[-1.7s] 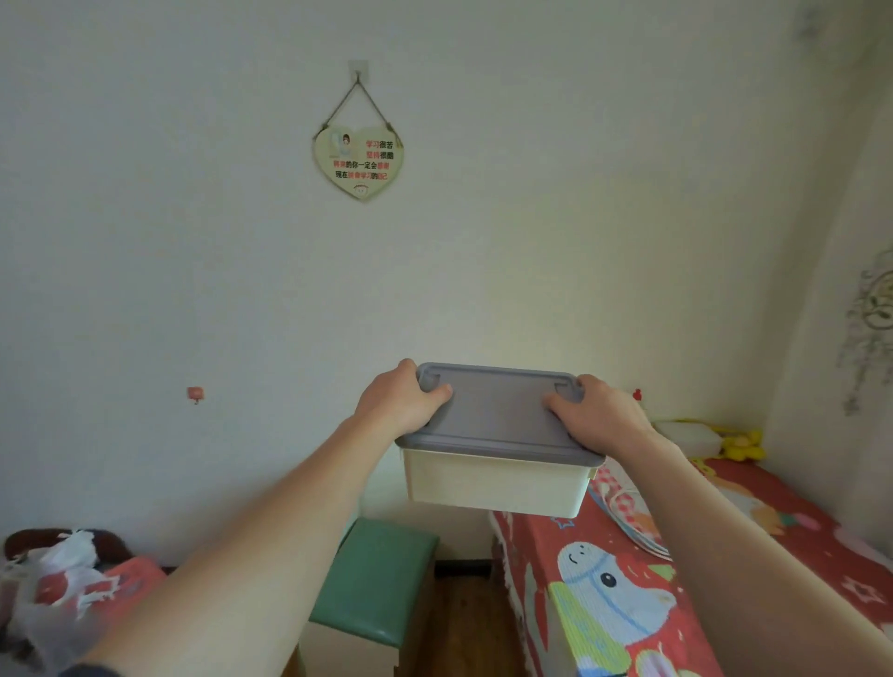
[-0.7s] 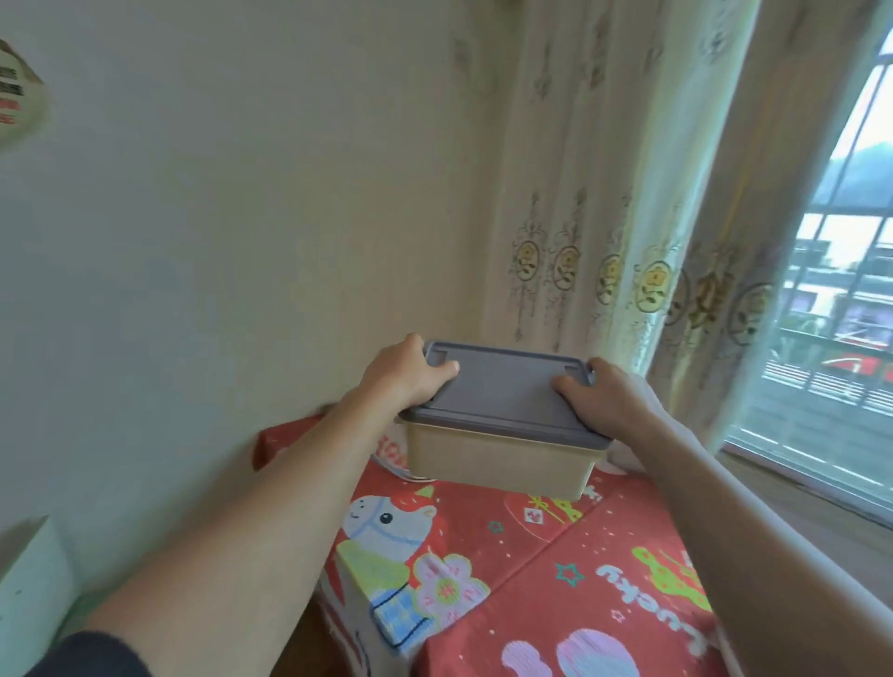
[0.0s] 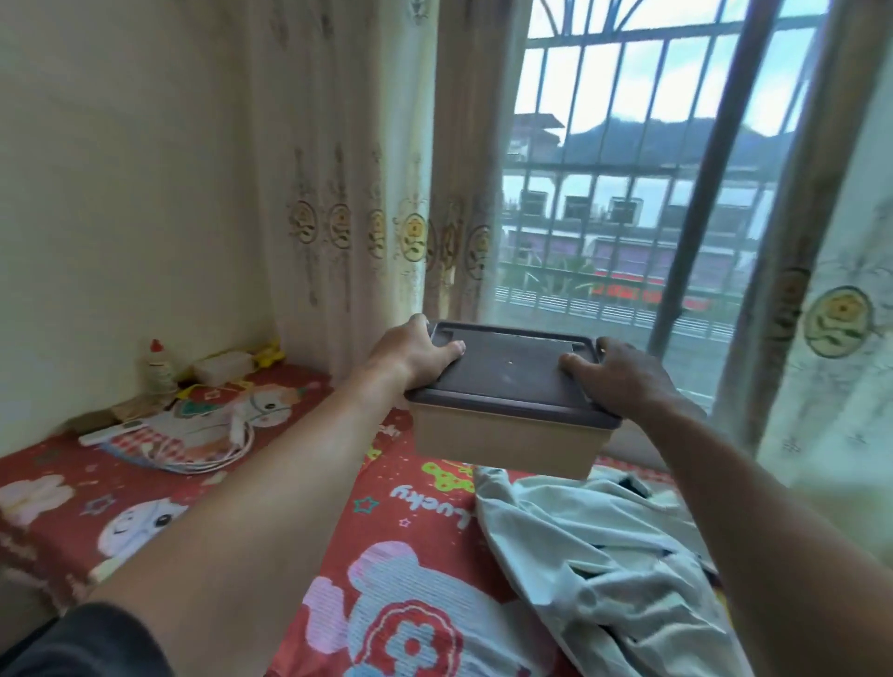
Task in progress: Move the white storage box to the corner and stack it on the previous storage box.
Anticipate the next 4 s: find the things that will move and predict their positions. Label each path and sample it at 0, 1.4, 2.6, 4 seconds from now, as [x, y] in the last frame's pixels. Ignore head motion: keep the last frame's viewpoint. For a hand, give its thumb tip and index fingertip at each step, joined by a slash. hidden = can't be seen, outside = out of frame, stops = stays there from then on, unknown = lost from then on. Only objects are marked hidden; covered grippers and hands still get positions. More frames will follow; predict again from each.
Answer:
white storage box with grey lid: [512, 395] outside hidden hidden
left hand: [464, 341]/[430, 333] outside unknown

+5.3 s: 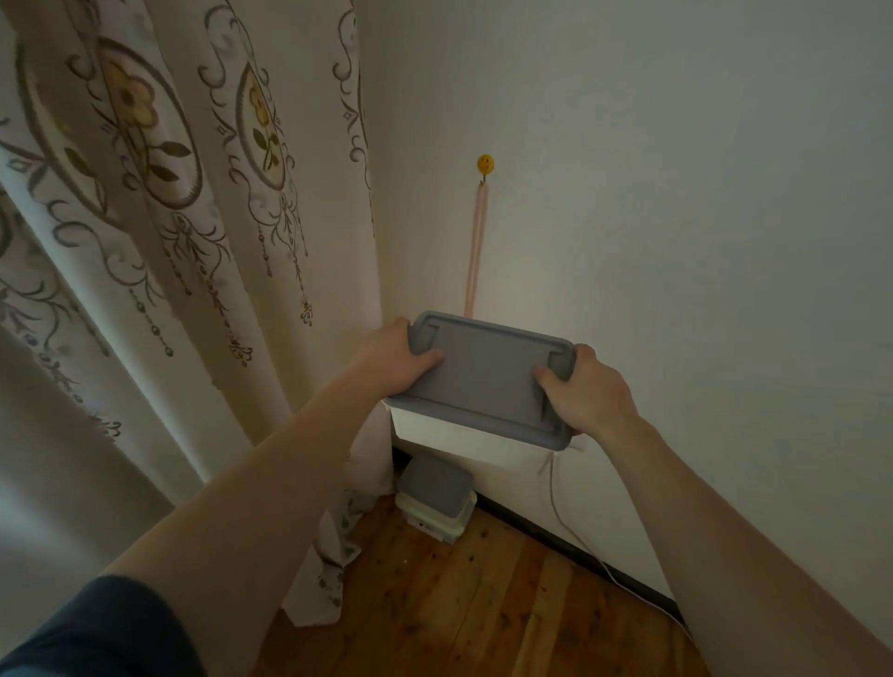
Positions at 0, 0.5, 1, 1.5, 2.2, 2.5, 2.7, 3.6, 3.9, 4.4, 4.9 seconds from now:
white storage box with grey lid: [483, 387] [454, 363] [466, 359] [447, 400] [440, 455] [438, 464] [438, 468] [435, 470] [435, 471] [431, 455] [431, 455]
left hand: [442, 348]/[411, 331] [424, 343]/[405, 329] [438, 347]/[423, 333] [426, 389]/[415, 374] [424, 442]/[415, 427] [422, 452]/[414, 437] [422, 456]/[414, 439] [419, 457]/[412, 440] [417, 458]/[412, 442] [417, 426]/[408, 416] [400, 359]/[397, 357]
right hand: [540, 363]/[566, 356] [503, 355]/[527, 349] [503, 358]/[524, 349] [480, 400]/[498, 393] [466, 452]/[482, 446] [463, 462]/[480, 455] [462, 466]/[479, 460] [458, 471]/[476, 461] [458, 475]/[475, 464] [465, 435]/[481, 430] [449, 352]/[469, 352]

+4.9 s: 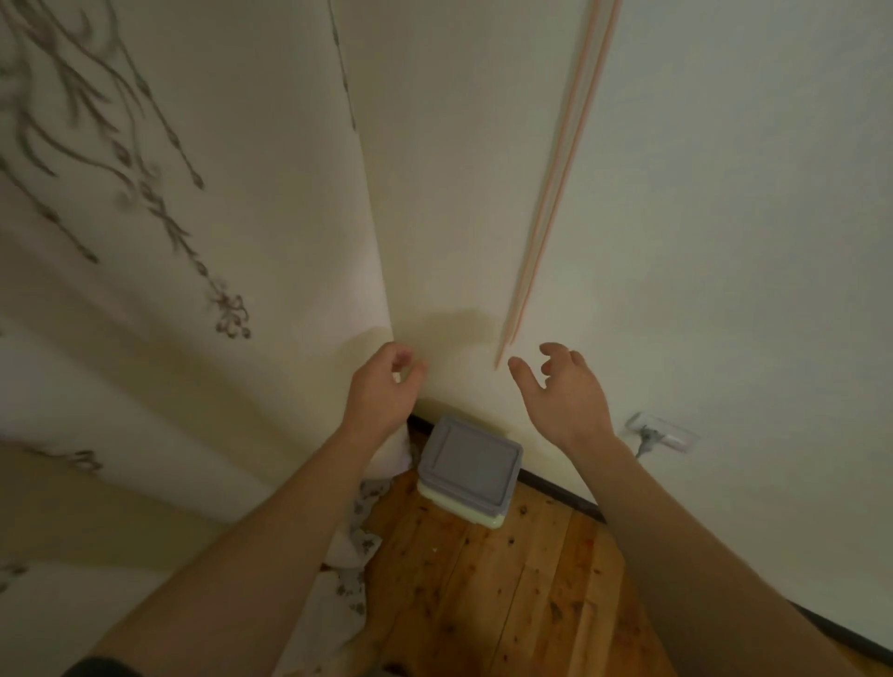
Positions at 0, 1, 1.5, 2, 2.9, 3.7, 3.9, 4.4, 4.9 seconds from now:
left hand: [423, 363]/[416, 356] [226, 377]/[214, 348] unknown
right hand: [516, 355]/[543, 343] [422, 328]/[422, 293] outside/[131, 560] unknown

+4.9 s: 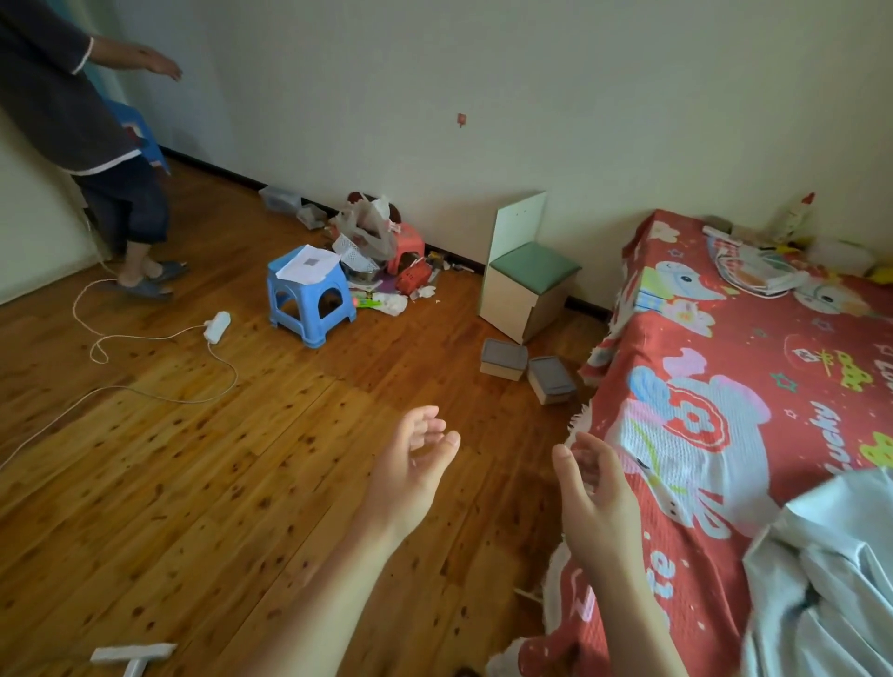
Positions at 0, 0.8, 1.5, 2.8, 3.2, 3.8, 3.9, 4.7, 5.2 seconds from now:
left hand: [453, 431]/[442, 408] [534, 300]/[526, 291] [528, 251]/[520, 249] [547, 218]/[541, 217] [545, 229]/[539, 229] [520, 276]/[510, 275] [517, 284]/[506, 283] [500, 342]/[486, 332] [496, 354]/[483, 341]
right hand: [562, 449]/[574, 431] [609, 318]/[615, 319] [587, 275]/[595, 277] [586, 226]/[591, 231] [585, 234]/[590, 240] [552, 281]/[560, 285] [547, 288]/[555, 291] [521, 345]/[532, 343] [515, 355]/[529, 351]

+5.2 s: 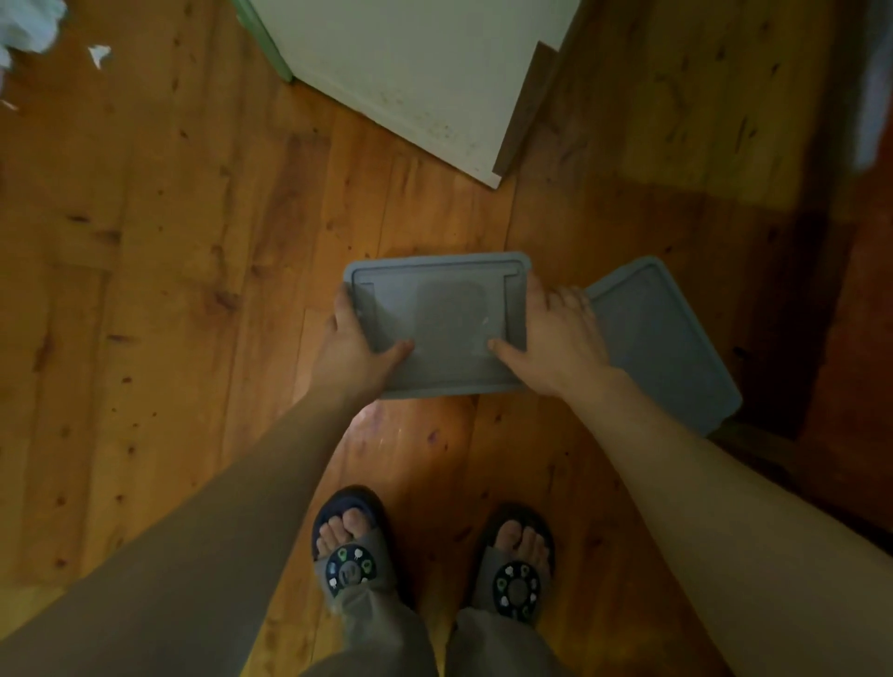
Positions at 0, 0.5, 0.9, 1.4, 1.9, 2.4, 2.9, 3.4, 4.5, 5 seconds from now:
white storage box with grey lid: [440, 325] [432, 319] [446, 207] hidden hidden hidden hidden hidden hidden hidden
left hand: [410, 341]/[342, 281] [379, 331]/[297, 255] [264, 90]/outside unknown
right hand: [486, 336]/[537, 268] [498, 317]/[569, 233] [697, 53]/outside unknown

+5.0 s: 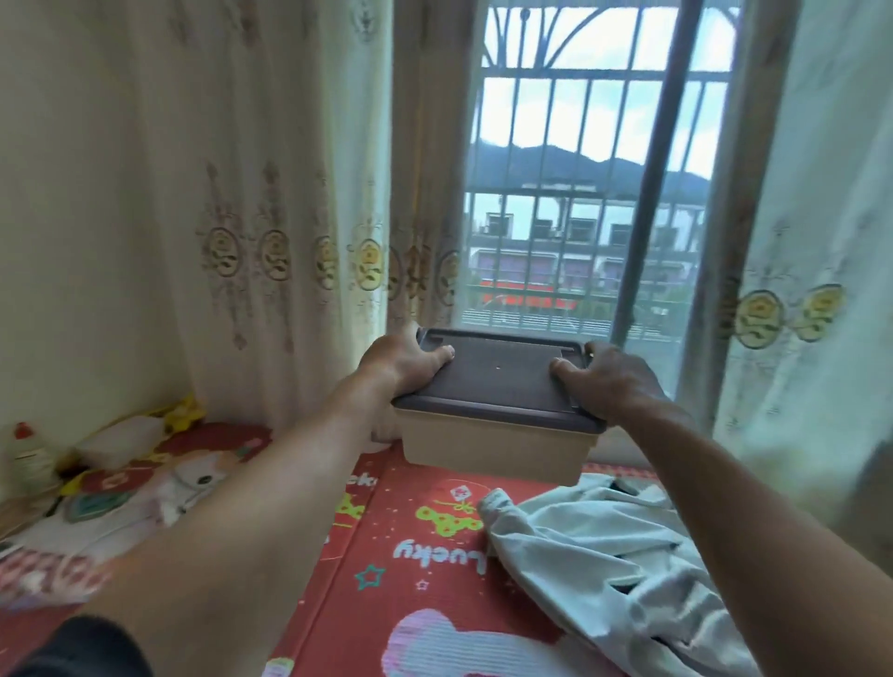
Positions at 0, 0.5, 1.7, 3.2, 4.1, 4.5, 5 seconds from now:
white storage box with grey lid: [500, 402] [706, 434] outside outside outside outside outside
left hand: [453, 345]/[423, 337] [651, 367]/[619, 357] outside outside outside outside outside
right hand: [554, 354]/[582, 355] [785, 394]/[830, 397] unknown

